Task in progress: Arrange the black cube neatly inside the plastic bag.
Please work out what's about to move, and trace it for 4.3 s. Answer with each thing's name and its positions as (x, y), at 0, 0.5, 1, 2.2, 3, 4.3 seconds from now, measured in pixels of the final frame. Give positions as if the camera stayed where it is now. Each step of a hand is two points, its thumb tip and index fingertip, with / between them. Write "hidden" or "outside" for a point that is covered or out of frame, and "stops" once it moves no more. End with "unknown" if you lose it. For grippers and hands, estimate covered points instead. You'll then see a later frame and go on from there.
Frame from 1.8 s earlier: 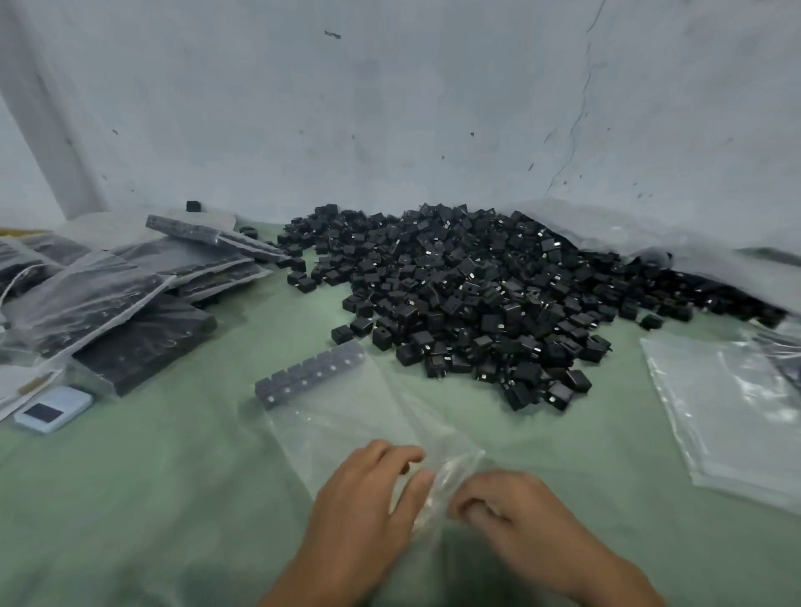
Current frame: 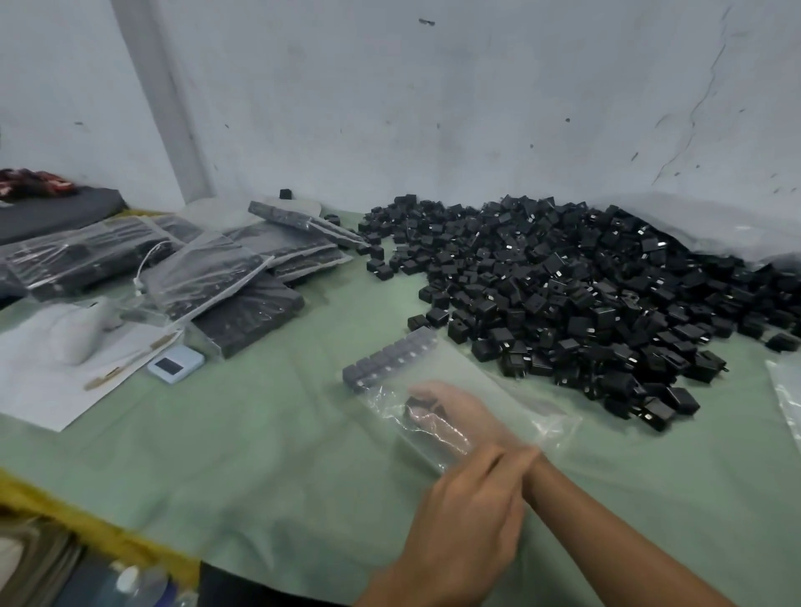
clear zip plastic bag: (457, 400) (455, 401) (465, 430) (454, 435) (446, 435) (454, 427)
black cube adapter: hidden hidden (392, 393) (366, 402) stops
black cube adapter: hidden hidden hidden hidden (586, 345) (441, 411)
left hand: (521, 488)/(546, 446) (510, 477)/(531, 434) (364, 368)/(374, 358) (365, 373)/(356, 361) stops

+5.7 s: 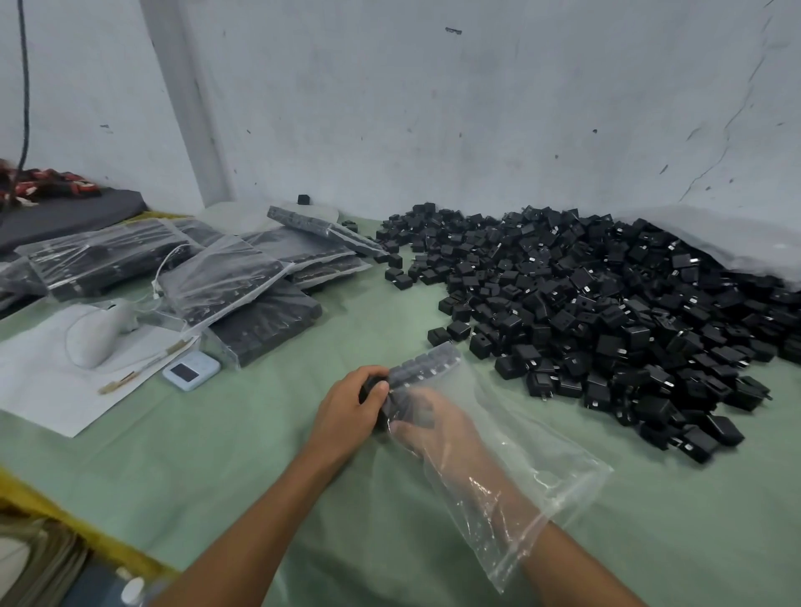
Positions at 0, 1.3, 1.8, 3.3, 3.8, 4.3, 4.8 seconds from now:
clear zip plastic bag: (482, 457) (472, 458) (471, 458) (480, 458) (481, 459) (476, 444) (468, 444)
black cube adapter: (413, 408) (397, 412) (397, 412) hidden hidden hidden hidden
black cube adapter: hidden (665, 429) (686, 391) (416, 403) (426, 403) (420, 397) hidden
left hand: (381, 383)/(391, 374) (397, 387)/(384, 370) (396, 387)/(383, 370) (397, 385)/(382, 366) (406, 376)/(391, 369) stops
right hand: (390, 428)/(392, 396) (670, 434)/(651, 417) (702, 377)/(661, 382) (428, 412)/(415, 397) (404, 420)/(407, 398) (410, 407)/(421, 379) (617, 479)/(600, 475)

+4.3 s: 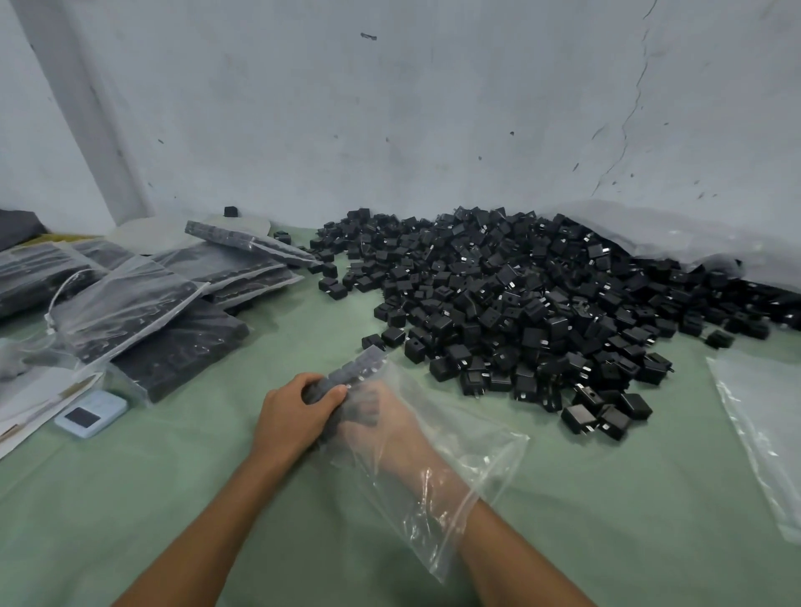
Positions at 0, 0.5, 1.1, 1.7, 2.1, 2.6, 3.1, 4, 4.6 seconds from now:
black cube adapter: (577, 418) (577, 418) (606, 428) (417, 423) (375, 403) (366, 402) hidden hidden hidden
black cube adapter: (613, 422) (613, 422) (613, 422) (613, 422) (613, 422) (613, 422) (613, 422) (625, 445) (439, 458)
left hand: (342, 386)/(326, 385) (341, 387)/(325, 381) (342, 389)/(327, 383) (344, 389)/(329, 383) (341, 388)/(328, 384) (342, 380)/(333, 374) (361, 374)/(344, 379) stops
right hand: (343, 424)/(355, 393) (543, 471)/(527, 470) (593, 437)/(603, 424) (410, 434)/(406, 426) (376, 418)/(364, 407) (378, 404)/(373, 395) (402, 456)/(387, 439) (641, 437)/(607, 426) (442, 455)/(425, 453)

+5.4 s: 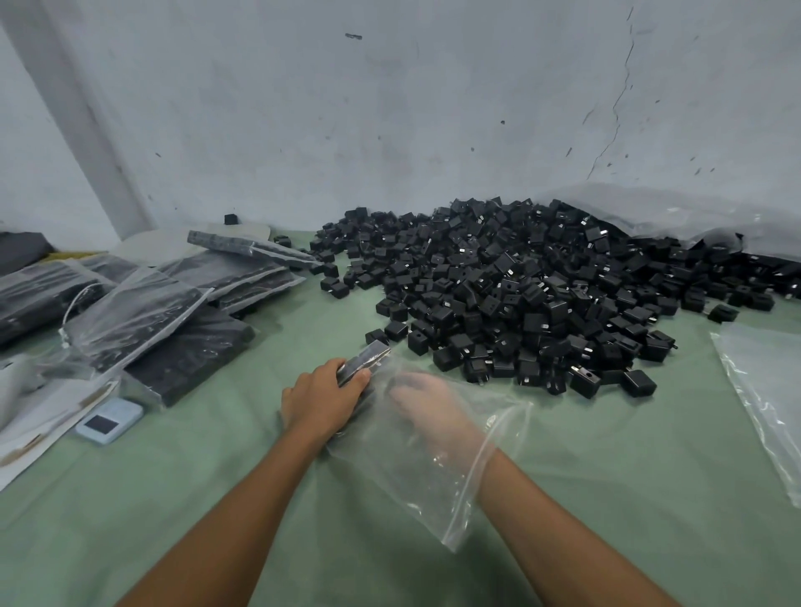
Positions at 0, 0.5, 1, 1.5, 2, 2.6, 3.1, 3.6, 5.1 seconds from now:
clear zip plastic bag: (423, 438) (422, 445) (424, 447) (422, 445) (410, 450) (410, 448) (419, 447) (418, 440) (409, 450)
black cube adapter: (583, 382) (583, 382) (583, 382) (583, 382) (583, 382) (599, 380) (563, 477) (435, 411) (389, 383)
left hand: (364, 366)/(350, 368) (362, 365)/(350, 369) (357, 358)/(346, 366) (374, 359)/(352, 375) (376, 359)/(353, 378) (374, 359)/(356, 373) (378, 357)/(354, 378) (376, 358)/(353, 379) (373, 359)/(365, 361)
right hand: (392, 390)/(381, 388) (385, 385)/(384, 374) (379, 395)/(384, 381) (371, 401)/(379, 376) (577, 429)/(560, 418) (591, 381)/(597, 370) (563, 474)/(547, 462) (429, 411)/(423, 406) (389, 385)/(386, 369)

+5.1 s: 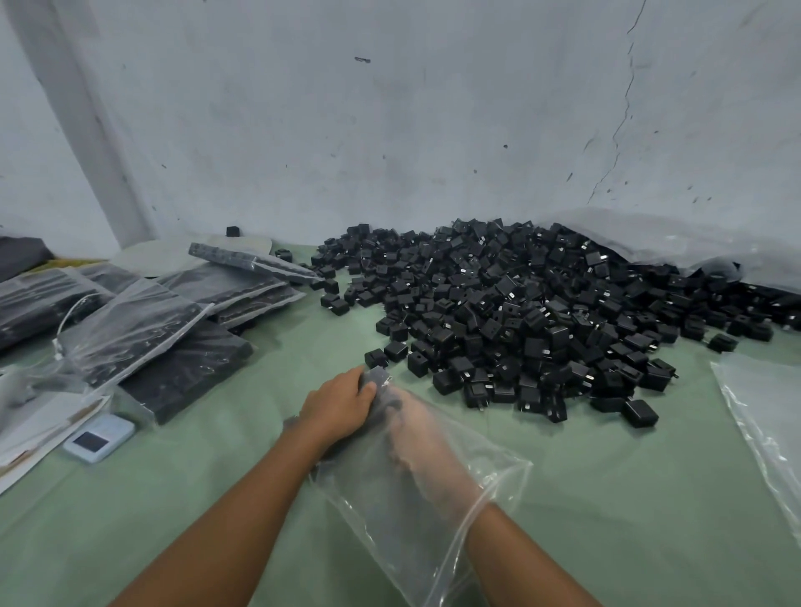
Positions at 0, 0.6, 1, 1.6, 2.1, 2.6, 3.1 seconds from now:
black cube adapter: (554, 407) (554, 407) (554, 407) (558, 406) (572, 406) (561, 505) (411, 444)
right hand: (389, 408)/(386, 390) (396, 410)/(385, 389) (398, 439)/(394, 411) (545, 412)/(557, 395) (589, 403)/(571, 394) (557, 501)/(537, 485) (413, 445)/(402, 433)

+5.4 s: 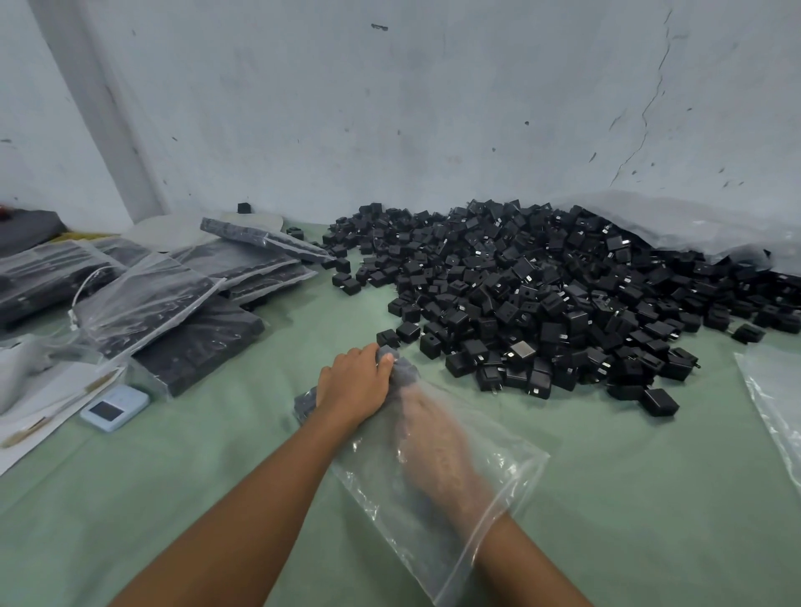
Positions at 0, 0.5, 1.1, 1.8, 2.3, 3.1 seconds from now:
clear zip plastic bag: (423, 463) (429, 462) (427, 441) (432, 439) (430, 442) (429, 428)
black cube adapter: hidden hidden hidden (514, 362) (584, 414) (373, 434)
left hand: (385, 352)/(377, 355) (345, 360)/(347, 367) (364, 368)/(348, 355) (345, 360)/(330, 351) (345, 363)/(346, 366) (323, 363)/(336, 377)
right hand: (430, 381)/(404, 395) (382, 439)/(377, 428) (398, 410)/(390, 389) (518, 363)/(507, 344) (580, 419)/(599, 406) (371, 440)/(364, 420)

